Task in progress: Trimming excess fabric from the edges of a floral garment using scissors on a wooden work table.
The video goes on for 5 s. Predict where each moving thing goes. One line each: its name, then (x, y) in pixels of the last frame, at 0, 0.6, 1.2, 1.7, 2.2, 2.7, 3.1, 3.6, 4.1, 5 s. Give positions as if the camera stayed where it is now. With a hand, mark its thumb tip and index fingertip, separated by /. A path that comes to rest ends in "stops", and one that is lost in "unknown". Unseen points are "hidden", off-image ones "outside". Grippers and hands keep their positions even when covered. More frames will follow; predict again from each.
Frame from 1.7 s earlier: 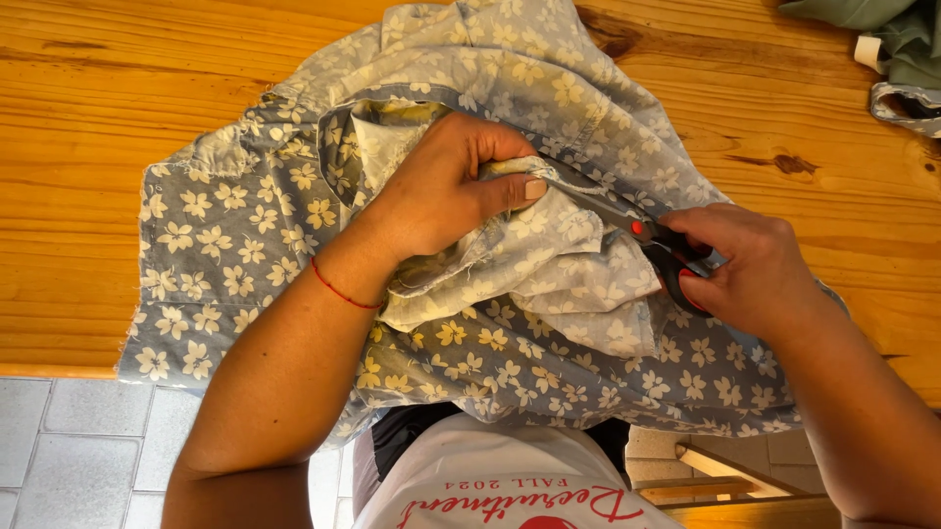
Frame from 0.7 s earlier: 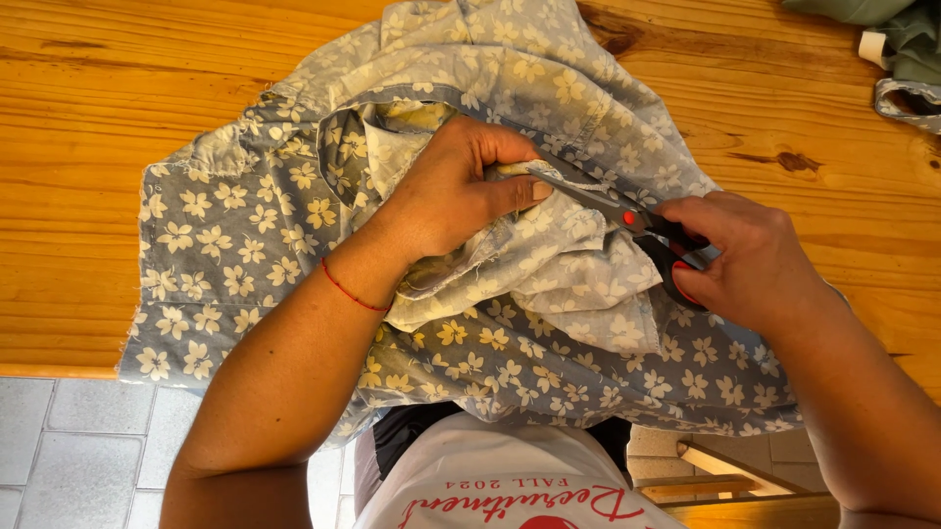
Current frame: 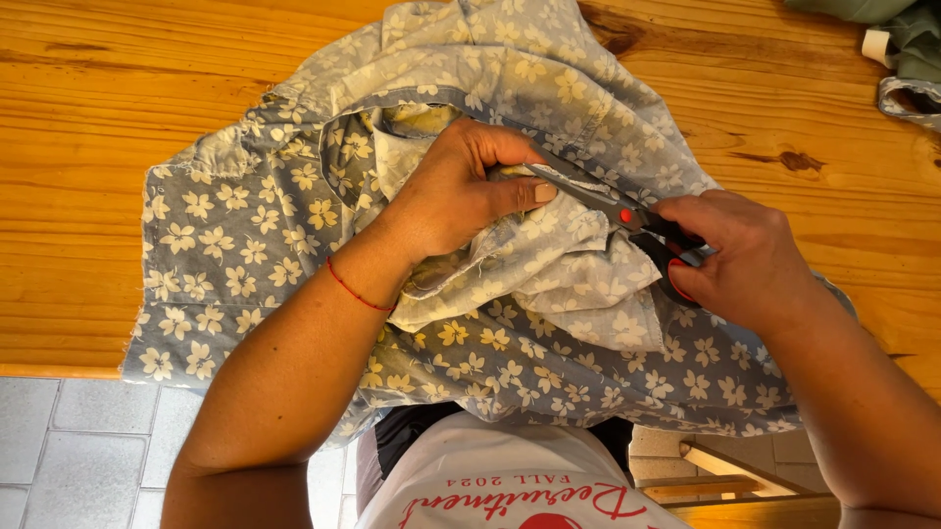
black scissors with red pivot: (626, 216) (621, 215) (601, 126) (613, 129) (599, 131) (600, 136) (587, 128) (572, 140) (583, 133) (598, 178)
left hand: (559, 190)/(565, 186) (561, 193)/(566, 180) (570, 192)/(544, 184) (560, 199)/(574, 188) (564, 196)/(567, 190) (534, 170)/(547, 177) (527, 180)/(548, 178) (554, 177)/(549, 189) (561, 209)/(560, 195) (550, 203)/(556, 186)
right hand: (681, 255)/(657, 219) (673, 256)/(647, 220) (567, 218)/(581, 168) (578, 211)/(586, 166) (571, 209)/(582, 154) (581, 203)/(585, 154) (561, 191)/(584, 133) (555, 201)/(569, 145) (562, 205)/(567, 153) (595, 258)/(614, 193)

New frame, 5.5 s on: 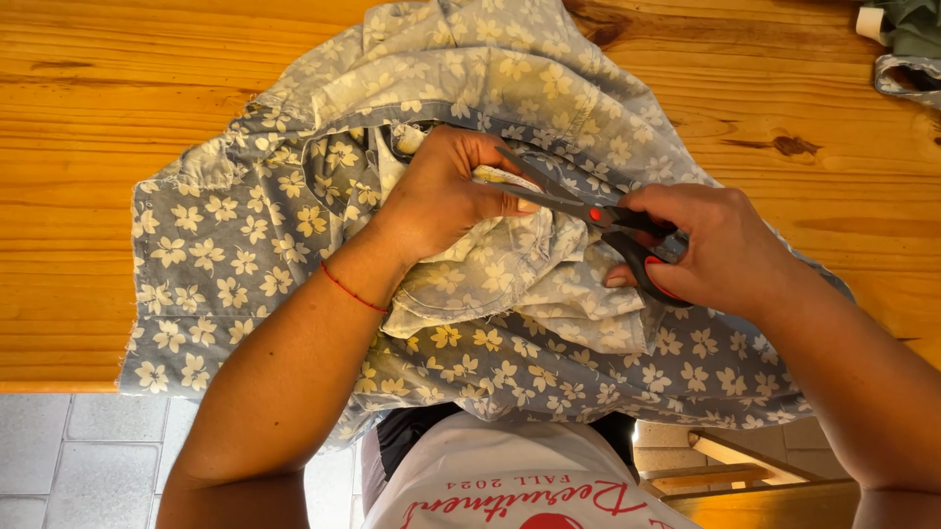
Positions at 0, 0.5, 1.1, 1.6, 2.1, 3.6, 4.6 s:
black scissors with red pivot: (595, 215) (595, 216) (597, 218) (600, 218) (600, 220) (627, 228) (616, 220)
left hand: (541, 206)/(541, 188) (542, 201)/(539, 186) (543, 200)/(545, 184) (541, 210)/(549, 190) (540, 211)/(547, 195) (529, 191)/(524, 177) (535, 199)/(541, 184)
right hand: (611, 282)/(621, 222) (606, 284)/(621, 233) (606, 278)/(619, 229) (616, 274)/(627, 224) (618, 274)/(633, 233) (640, 279)/(647, 237) (635, 266)/(639, 223)

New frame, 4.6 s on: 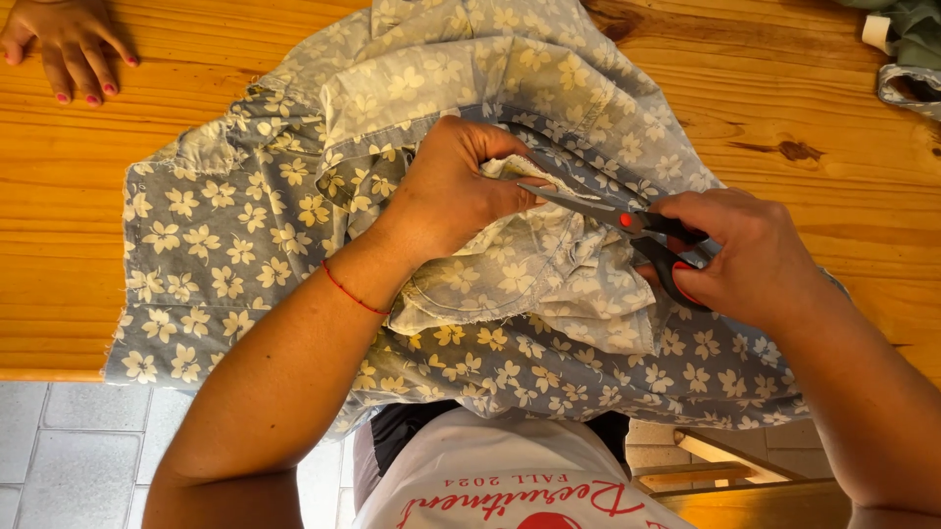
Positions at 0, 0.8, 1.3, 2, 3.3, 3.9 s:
left hand: (548, 197)/(555, 181) (558, 197)/(561, 179) (549, 188)/(549, 175) (556, 199)/(557, 187) (528, 183)/(493, 156) (539, 179)/(539, 160)

